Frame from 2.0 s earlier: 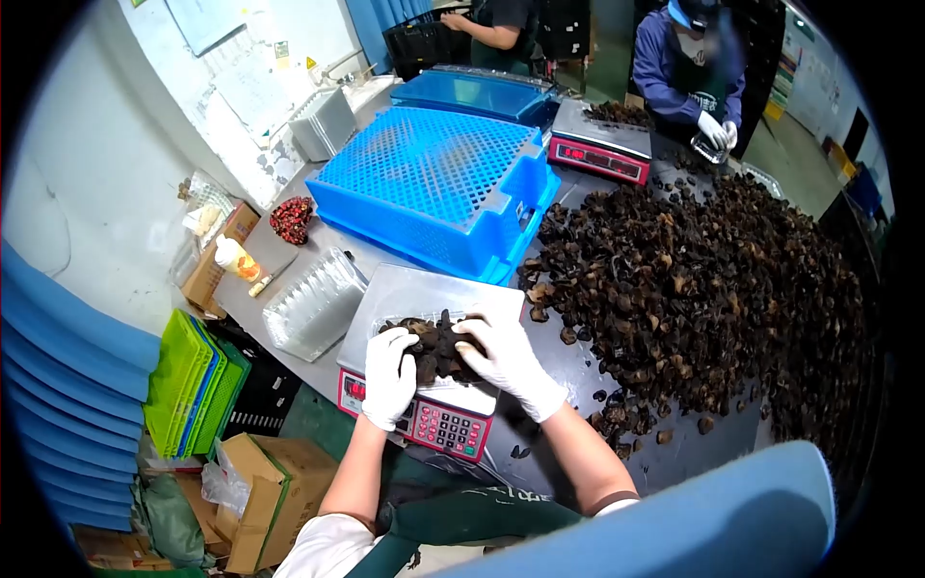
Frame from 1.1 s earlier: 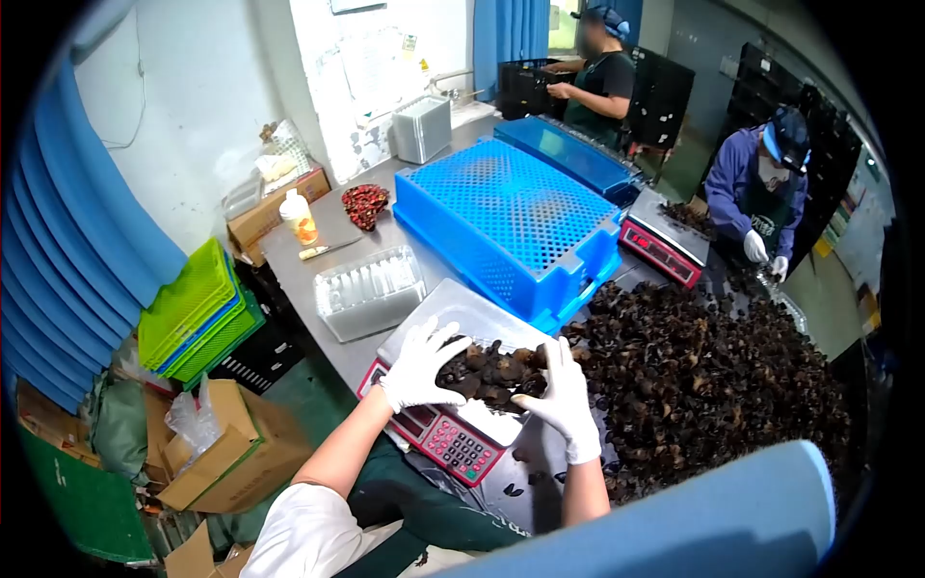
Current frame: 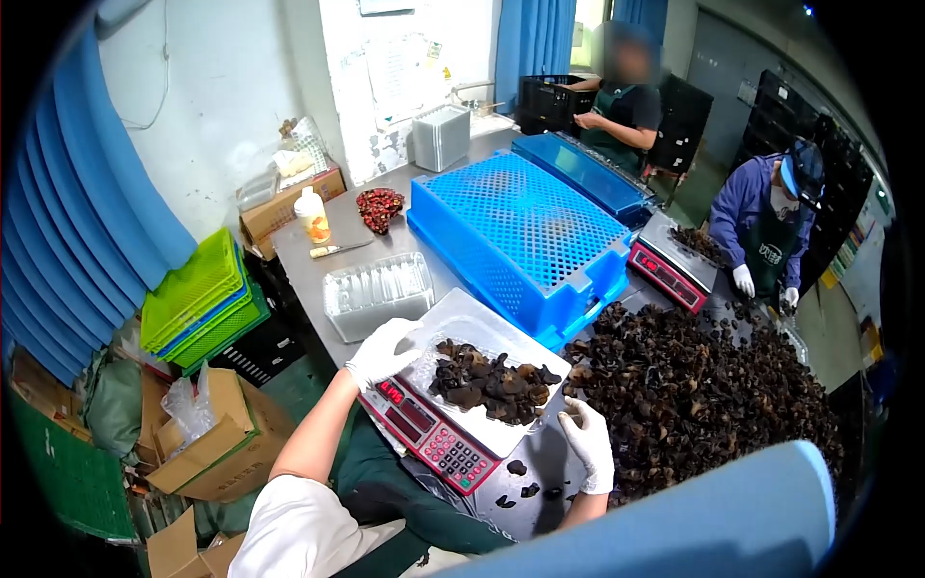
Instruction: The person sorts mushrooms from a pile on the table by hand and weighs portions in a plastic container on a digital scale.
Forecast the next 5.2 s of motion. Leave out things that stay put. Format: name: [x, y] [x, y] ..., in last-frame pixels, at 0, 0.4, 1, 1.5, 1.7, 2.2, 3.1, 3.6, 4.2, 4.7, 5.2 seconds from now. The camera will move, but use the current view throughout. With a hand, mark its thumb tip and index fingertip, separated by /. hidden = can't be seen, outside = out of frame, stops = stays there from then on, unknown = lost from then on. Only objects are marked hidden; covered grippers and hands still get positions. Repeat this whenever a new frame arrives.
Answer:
clear plastic tray: [486, 383] [490, 375] [493, 261] [506, 181] stops
clear plastic tray: hidden hidden hidden [385, 287] [384, 291] [389, 283] [489, 369] stops
left hand: [419, 356]/[420, 324] [423, 360]/[428, 353] [439, 274]/[437, 265] [414, 272]/[414, 266] [385, 306]/[385, 302] [377, 281]/[374, 281] [519, 494]/[541, 484] [582, 498]/[604, 488] [597, 483]/[603, 477] [600, 494]/[604, 496] [586, 492]/[589, 490]
right hand: [560, 416]/[567, 398] [546, 406]/[545, 393] [559, 302]/[556, 296] [597, 412]/[596, 401] [628, 474]/[630, 462] [635, 539]/[642, 534] [637, 528]/[642, 527] [572, 521]/[617, 500] [644, 545]/[644, 534] [645, 534]/[637, 507] [630, 529]/[634, 514]

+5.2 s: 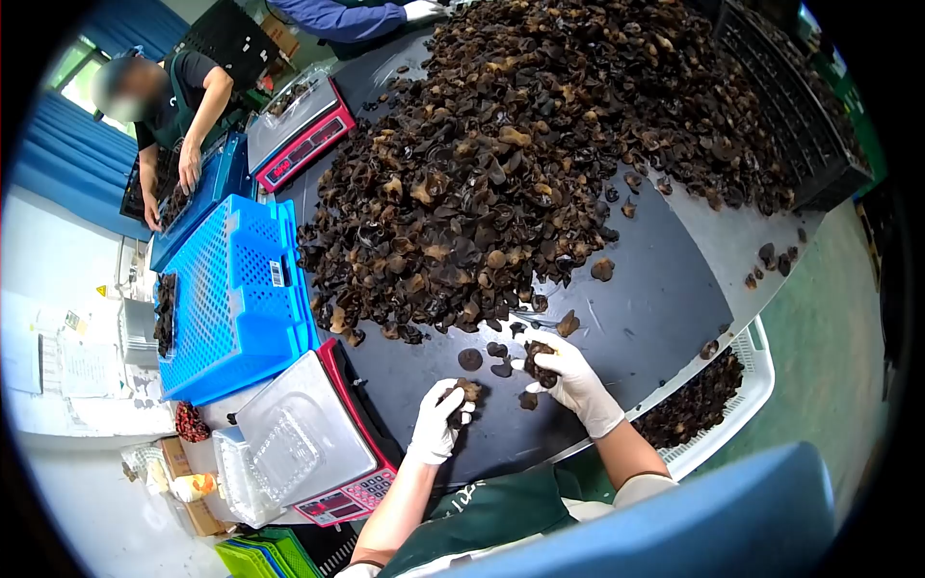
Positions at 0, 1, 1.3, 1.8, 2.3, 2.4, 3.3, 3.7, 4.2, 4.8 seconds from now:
small handful of dark mushrooms: [465, 397] [404, 472] [257, 467] [278, 463] stops
small handful of dark mushrooms: hidden hidden hidden [562, 322] [578, 315] [558, 304] [545, 415] [504, 424] [446, 455] [261, 458]
left hand: [458, 389]/[462, 378] [387, 467]/[387, 451] [262, 460]/[253, 455] [369, 433]/[357, 414] [463, 365]/[461, 351] [467, 359]/[462, 349] [420, 409]/[416, 405] [460, 446]/[453, 424] [434, 432]/[444, 428] [257, 449]/[250, 443]
right hand: [537, 354]/[525, 332] [473, 441]/[463, 412] [529, 387]/[531, 380] [564, 325]/[555, 311] [560, 313]/[566, 303] [543, 306]/[551, 291] [540, 424]/[536, 412] [499, 428]/[493, 418] [441, 474]/[424, 454] [454, 439]/[442, 426]

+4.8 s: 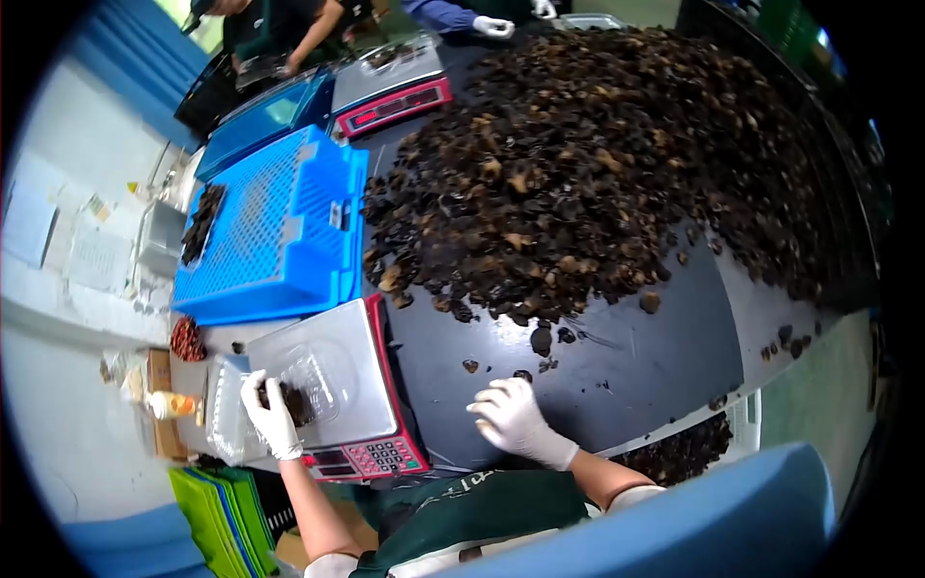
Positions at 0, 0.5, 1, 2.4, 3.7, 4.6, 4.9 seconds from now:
small handful of dark mushrooms: [270, 394] [296, 382] [296, 382] hidden hidden hidden hidden
left hand: [271, 384]/[264, 376] [455, 409]/[452, 386] [541, 388]/[542, 357] [502, 409]/[506, 391] [473, 395]/[472, 392] [489, 411]/[506, 402] [471, 443]/[486, 440]
right hand: [482, 422]/[475, 406] [560, 351]/[561, 337] [591, 427]/[589, 421] [662, 405]/[690, 391] [580, 267]/[605, 250] [523, 395]/[519, 368] [560, 404]/[562, 384]

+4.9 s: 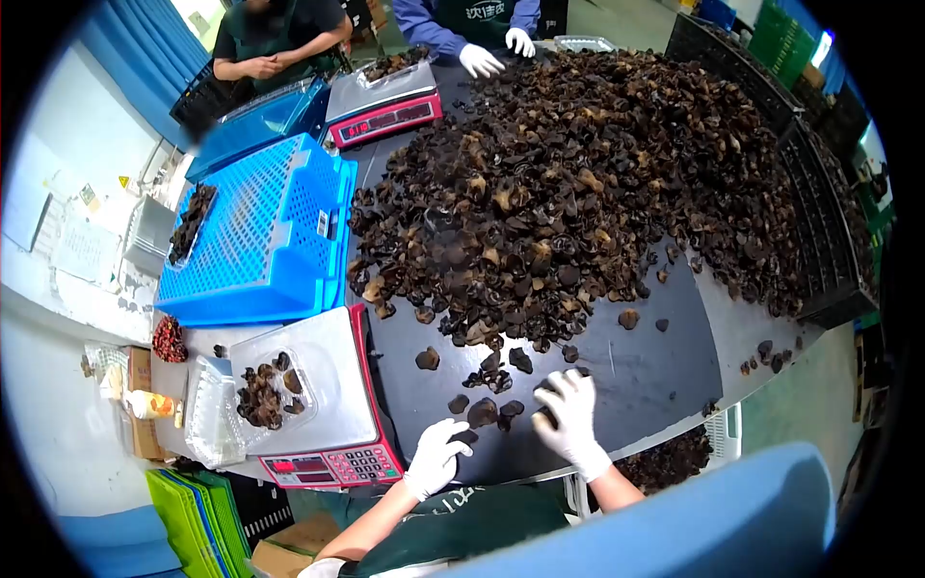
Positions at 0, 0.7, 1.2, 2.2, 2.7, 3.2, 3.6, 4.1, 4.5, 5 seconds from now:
large handful of dark mushrooms: [488, 405] [488, 405] [488, 405] [488, 405] [488, 405] [488, 405] [488, 405] [488, 405] [468, 426] [487, 426]
left hand: [449, 453]/[465, 450] [452, 428]/[473, 407] [462, 370]/[477, 341] [438, 478]/[444, 463] [450, 438]/[447, 421] [456, 409]/[450, 390] [473, 364]/[476, 344] [428, 406]/[436, 393] [445, 403]/[461, 384] [437, 424]/[417, 391]
right hand: [538, 415]/[541, 396] [502, 378]/[507, 370] [656, 394]/[623, 403] [491, 373]/[486, 356] [477, 415]/[472, 404] [586, 419]/[571, 421] [520, 359]/[530, 332] [506, 399]/[503, 388] [476, 408]/[468, 391] [543, 443]/[551, 399]

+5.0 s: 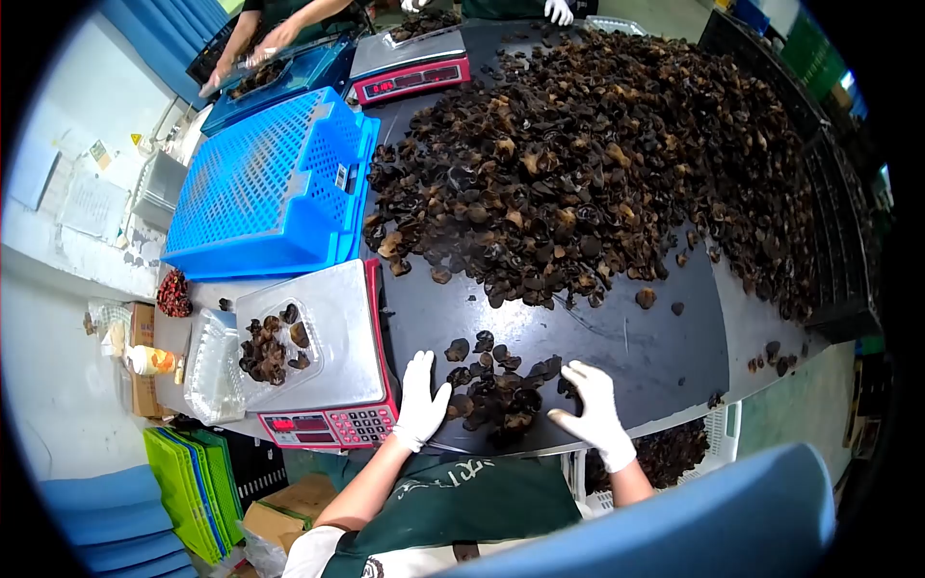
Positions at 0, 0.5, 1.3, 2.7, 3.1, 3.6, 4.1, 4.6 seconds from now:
large handful of dark mushrooms: [497, 393] [486, 401] [238, 356] [290, 352] hidden hidden hidden hidden
left hand: [446, 387]/[428, 352] [481, 389]/[480, 368] [234, 346]/[231, 337] [377, 406]/[378, 390] [486, 392]/[488, 372] [479, 426]/[485, 408] [424, 434]/[427, 416] [338, 395]/[331, 376]
right hand: [553, 416]/[565, 371] [477, 413]/[477, 373] [249, 376]/[231, 348] [484, 359]/[481, 333] [498, 395]/[491, 389] [428, 325]/[421, 310] [295, 349]/[286, 317] [342, 333]/[323, 322]

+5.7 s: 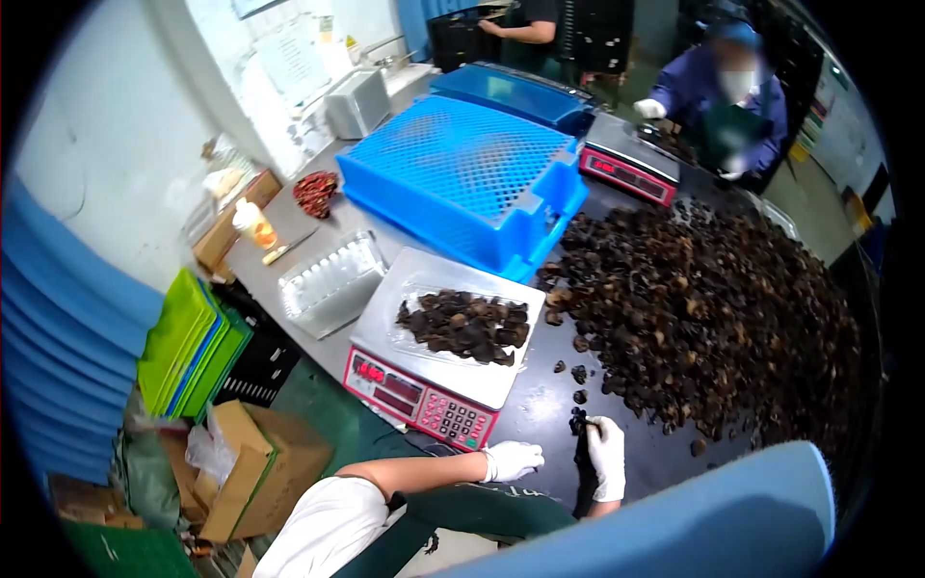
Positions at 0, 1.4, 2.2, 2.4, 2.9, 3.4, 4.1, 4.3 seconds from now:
clear plastic tray: [461, 324] [465, 318] [424, 168] [430, 135] stops
clear plastic tray: hidden hidden hidden hidden [346, 268] [350, 275] [450, 328] [457, 332]
left hand: [530, 472]/[535, 467] [392, 313]/[393, 305] [372, 192]/[370, 188] [368, 196]/[364, 187] [342, 259]/[341, 255] [321, 270]/[322, 272] [428, 374]/[435, 357] [437, 371]/[444, 361]
right hand: [590, 427]/[591, 421] [527, 337]/[533, 319] [505, 234]/[500, 228] [538, 289]/[532, 279] [537, 428]/[534, 417] [555, 461]/[560, 447] [560, 367]/[565, 364] [570, 332]/[568, 331]

